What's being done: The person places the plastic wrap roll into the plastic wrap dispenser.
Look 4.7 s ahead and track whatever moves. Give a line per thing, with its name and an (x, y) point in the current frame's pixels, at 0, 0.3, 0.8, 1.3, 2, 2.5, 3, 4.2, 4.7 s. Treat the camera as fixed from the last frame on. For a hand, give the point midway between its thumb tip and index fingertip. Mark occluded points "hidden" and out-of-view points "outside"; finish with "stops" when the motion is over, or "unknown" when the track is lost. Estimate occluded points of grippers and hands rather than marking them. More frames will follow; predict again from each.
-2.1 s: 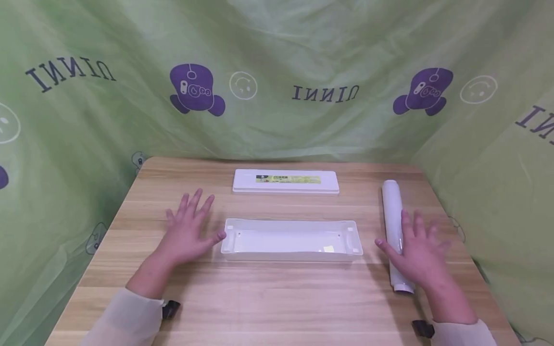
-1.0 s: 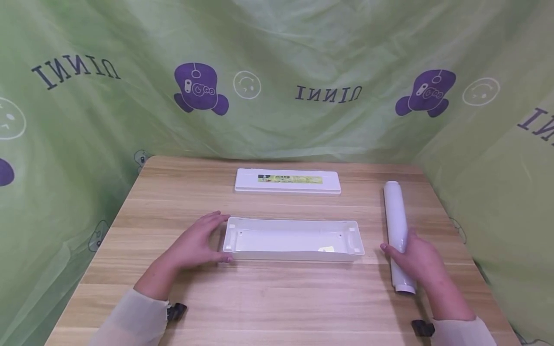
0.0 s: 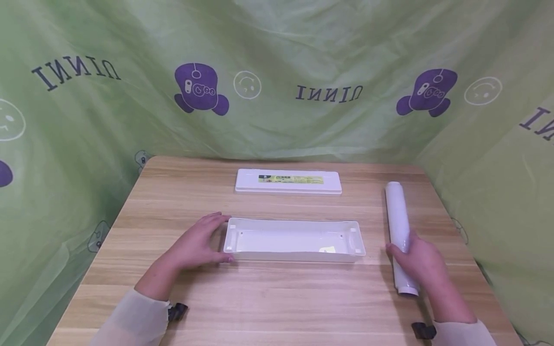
plastic wrap roll: (399, 233) (400, 232) (400, 231) (399, 229) (395, 227) (394, 225) (391, 224) (387, 224) (384, 223)
right hand: (405, 238) (404, 239) (404, 238) (403, 234) (400, 231) (399, 230) (397, 228) (393, 228) (390, 228)

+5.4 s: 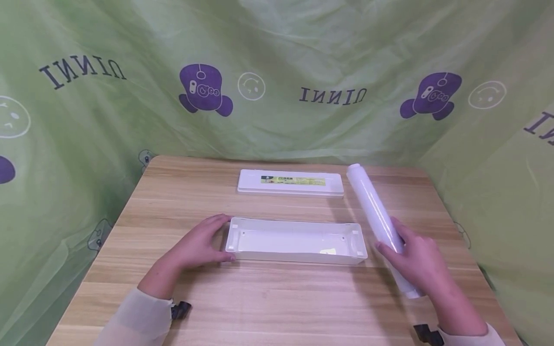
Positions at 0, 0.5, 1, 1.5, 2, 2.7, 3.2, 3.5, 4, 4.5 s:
plastic wrap roll: (382, 226) (378, 225) (376, 226) (372, 227) (368, 227) (361, 227) (355, 227) (354, 227) (350, 228) (345, 227)
right hand: (387, 230) (385, 230) (382, 230) (378, 232) (374, 232) (368, 231) (364, 234) (362, 236) (360, 237) (356, 237)

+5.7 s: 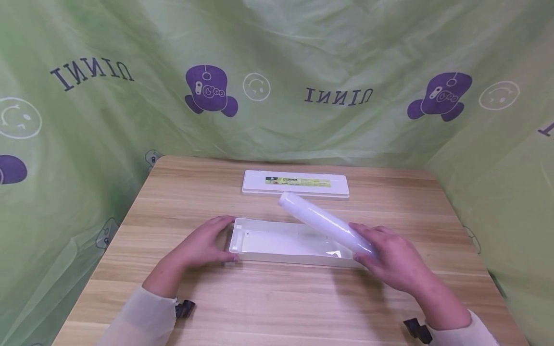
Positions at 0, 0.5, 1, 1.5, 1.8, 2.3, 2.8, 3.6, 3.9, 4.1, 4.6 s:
plastic wrap roll: (338, 232) (334, 233) (329, 233) (326, 235) (322, 235) (319, 237) (315, 238) (310, 241) (308, 240) stops
right hand: (355, 241) (350, 242) (344, 242) (341, 243) (338, 244) (333, 245) (329, 246) (325, 246) (324, 245) (323, 245) (319, 245)

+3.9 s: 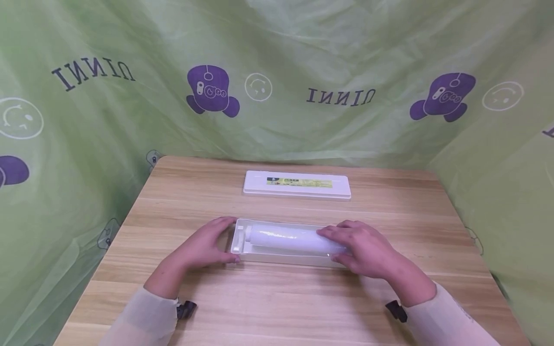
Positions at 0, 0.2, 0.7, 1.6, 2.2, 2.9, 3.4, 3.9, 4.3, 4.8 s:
right hand: (326, 246) (325, 246) (321, 246) (315, 246) (314, 245) (313, 243) (314, 241) (315, 241) (318, 242) (322, 241)

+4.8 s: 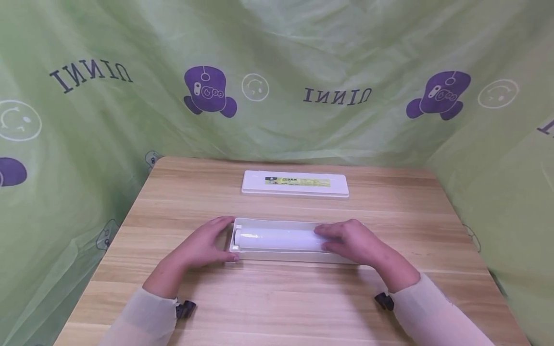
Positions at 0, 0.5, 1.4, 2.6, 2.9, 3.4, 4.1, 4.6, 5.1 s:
right hand: (319, 240) (324, 240) (332, 232) (336, 218) (337, 211) (340, 207) (341, 197) (344, 191) (342, 189)

